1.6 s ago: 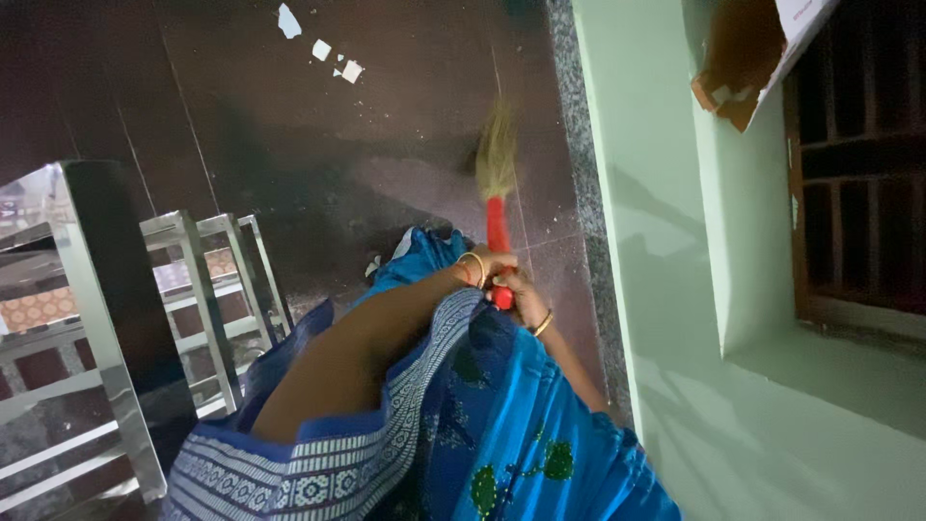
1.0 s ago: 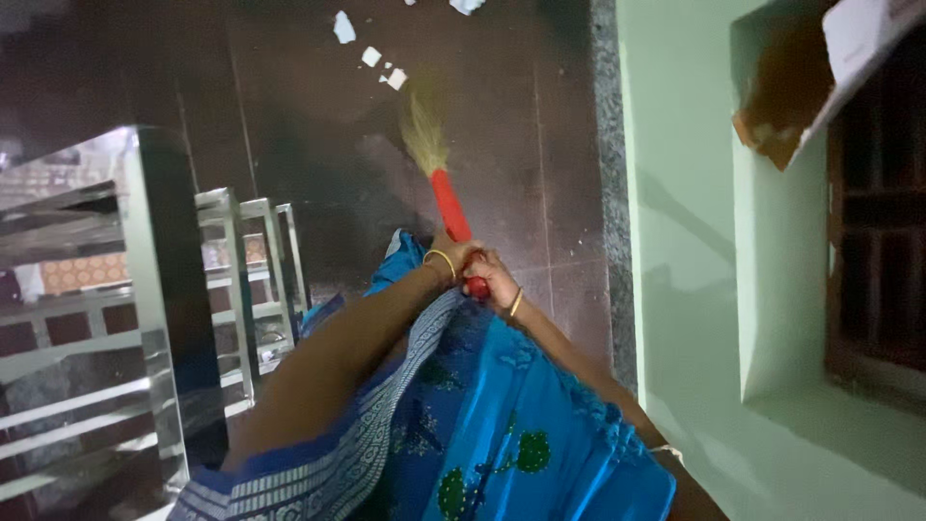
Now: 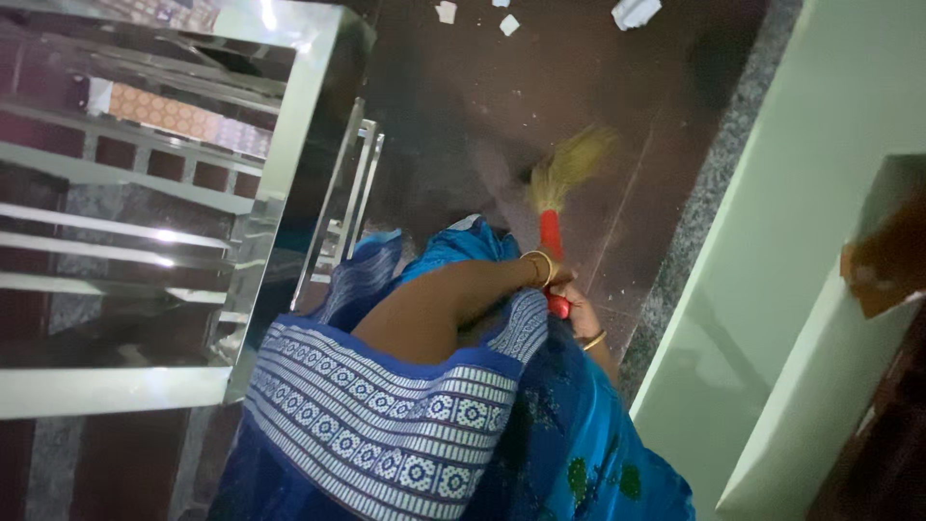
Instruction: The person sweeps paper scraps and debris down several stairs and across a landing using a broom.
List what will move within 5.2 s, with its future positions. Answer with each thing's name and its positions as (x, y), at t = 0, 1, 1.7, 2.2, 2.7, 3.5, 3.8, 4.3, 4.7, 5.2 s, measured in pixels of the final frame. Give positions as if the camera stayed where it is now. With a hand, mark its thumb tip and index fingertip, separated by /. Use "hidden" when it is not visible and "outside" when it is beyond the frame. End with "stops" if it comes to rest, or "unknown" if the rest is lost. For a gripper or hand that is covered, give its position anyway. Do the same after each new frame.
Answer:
grass broom with red handle: (548, 213) (602, 196) (550, 180) (601, 174) (595, 226) (580, 158) (638, 214) (601, 233) (524, 190) (489, 189)
left hand: (575, 280)/(569, 270) (643, 279)/(635, 284) (585, 252)/(570, 232) (614, 269)/(590, 229) (617, 307)/(610, 294) (596, 257)/(576, 225) (630, 298)/(630, 297) (604, 295)/(591, 282) (556, 260)/(533, 241) (546, 249)/(513, 237)
right hand: (555, 288)/(547, 284) (608, 303)/(605, 279) (571, 289)/(570, 259) (604, 307)/(611, 279) (598, 315)/(591, 309) (584, 295)/(588, 261) (605, 316)/(605, 300) (582, 309)/(575, 302) (550, 291)/(543, 268) (552, 296)/(539, 264)

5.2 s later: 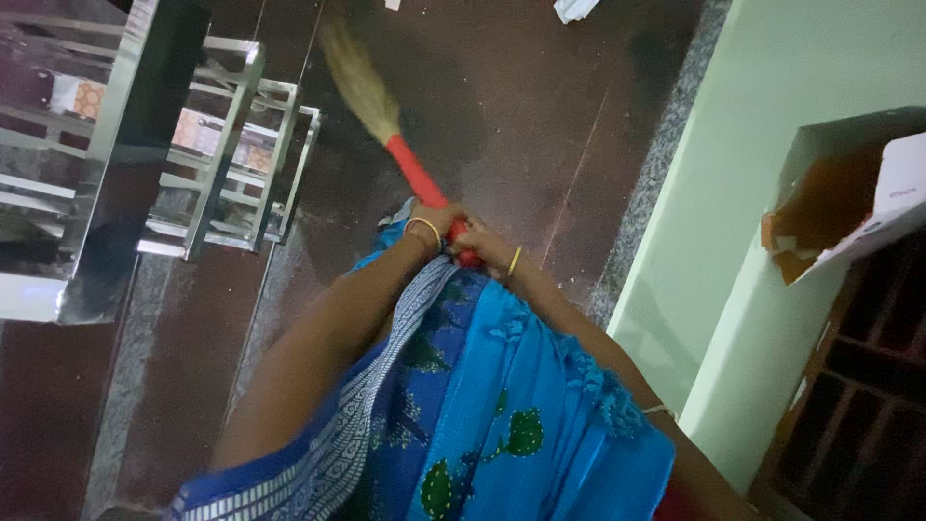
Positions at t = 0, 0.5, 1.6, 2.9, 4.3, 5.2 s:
grass broom with red handle: (395, 142) (444, 155) (377, 126) (375, 101) (476, 109) (426, 137)
left hand: (460, 208)/(433, 201) (487, 221)/(477, 210) (440, 199)/(416, 185) (438, 178)/(417, 165) (501, 190)/(485, 169) (492, 168)/(468, 179)
right hand: (453, 246)/(446, 217) (477, 253)/(473, 225) (426, 226)/(426, 194) (413, 207)/(432, 171) (492, 223)/(502, 190) (516, 209)/(501, 181)

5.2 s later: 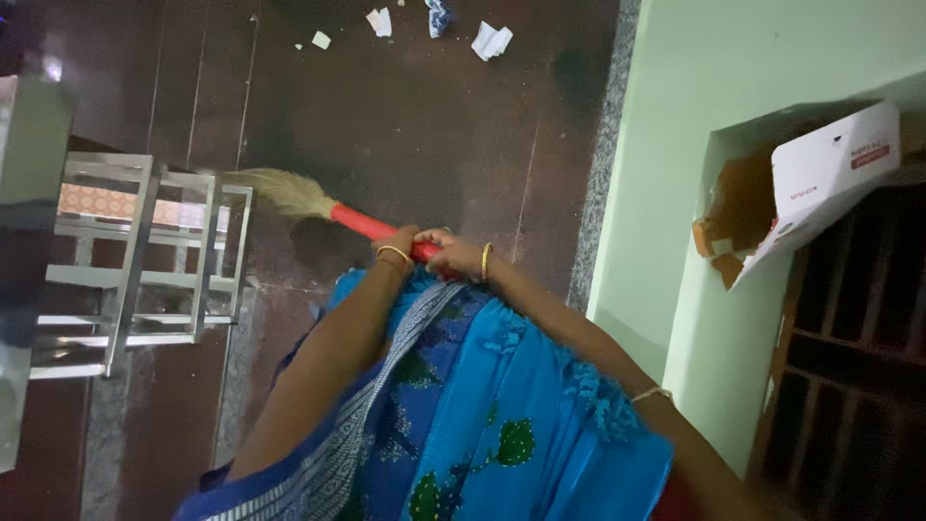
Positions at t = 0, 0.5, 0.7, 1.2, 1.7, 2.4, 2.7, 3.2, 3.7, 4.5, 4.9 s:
grass broom with red handle: (336, 211) (431, 133) (404, 98) (265, 131) (366, 71) (325, 113) (405, 136) (479, 105) (391, 122) (537, 147) (436, 155)
left hand: (412, 225)/(395, 237) (469, 207)/(452, 188) (451, 183)/(429, 167) (360, 163)/(338, 171) (426, 161)/(398, 149) (410, 177)/(368, 178) (460, 203)/(426, 197) (499, 207)/(475, 179) (456, 197)/(425, 181) (502, 241)/(514, 212) (458, 231)/(461, 208)
right hand: (430, 269)/(415, 242) (451, 256)/(454, 226) (436, 239)/(437, 206) (366, 196)/(348, 175) (392, 193)/(390, 165) (402, 202)/(395, 175) (445, 234)/(442, 210) (470, 239)/(477, 212) (452, 225)/(451, 200) (455, 253)/(472, 238) (423, 229)/(426, 218)

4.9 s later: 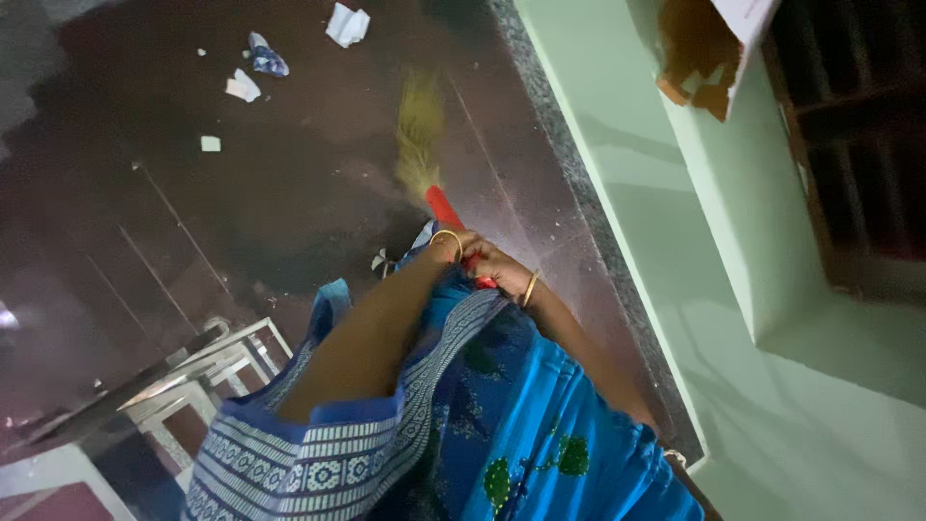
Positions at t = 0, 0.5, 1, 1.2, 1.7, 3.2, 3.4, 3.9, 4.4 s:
grass broom with red handle: (433, 191) (362, 133) (323, 192) (364, 190) (455, 137) (454, 148) (432, 165) (328, 170) (415, 102)
left hand: (487, 241)/(473, 216) (424, 208)/(383, 183) (416, 216)/(371, 223) (436, 215)/(400, 217) (486, 228)/(465, 198) (484, 232)/(449, 200) (473, 233)/(441, 208) (423, 214)/(370, 209) (469, 212)/(424, 175)
right hand: (471, 273)/(465, 259) (431, 257)/(421, 242) (434, 261)/(421, 248) (447, 263)/(438, 255) (463, 279)/(469, 275) (461, 280)/(463, 274) (462, 271)/(454, 264) (432, 262)/(416, 246) (457, 263)/(453, 239)

